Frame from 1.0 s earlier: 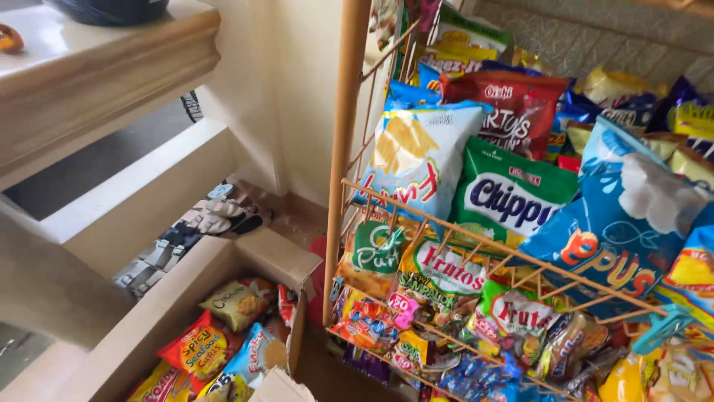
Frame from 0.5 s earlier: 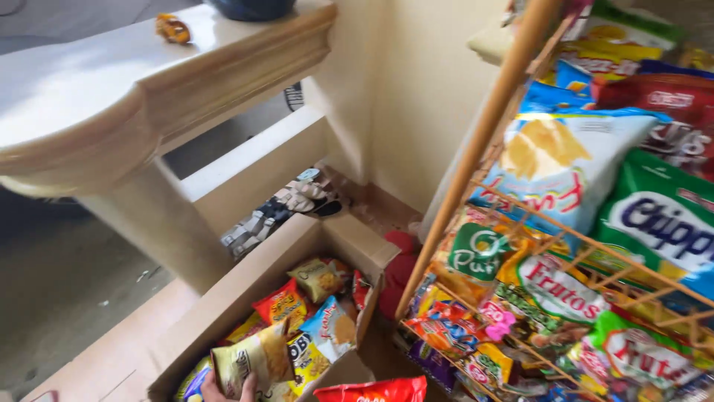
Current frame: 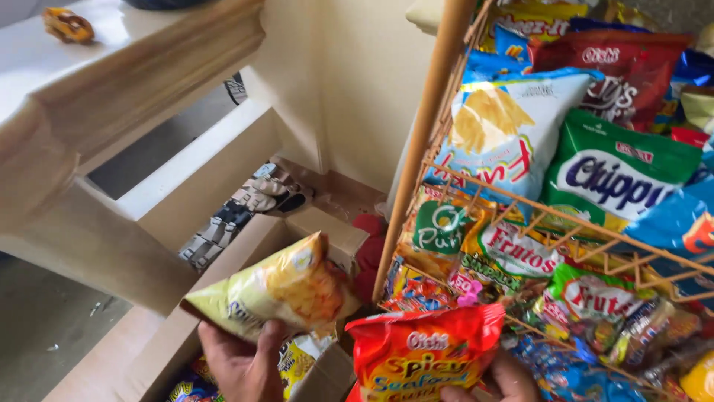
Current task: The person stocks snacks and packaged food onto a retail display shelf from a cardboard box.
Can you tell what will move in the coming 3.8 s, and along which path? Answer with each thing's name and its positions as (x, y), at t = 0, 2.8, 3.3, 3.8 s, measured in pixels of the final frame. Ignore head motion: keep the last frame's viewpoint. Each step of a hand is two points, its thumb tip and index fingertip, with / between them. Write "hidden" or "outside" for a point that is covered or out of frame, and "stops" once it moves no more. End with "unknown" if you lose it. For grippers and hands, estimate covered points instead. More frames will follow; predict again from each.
red Oishi Spicy Seafood Curls bag: (424, 355) (586, 98) (507, 149) (703, 155)
pale yellow chip bag with brown edges: (273, 293) hidden hidden outside
right hand: outside/(461, 356) (605, 127)/(631, 125) (553, 134)/(566, 129) (616, 242)/(637, 204)

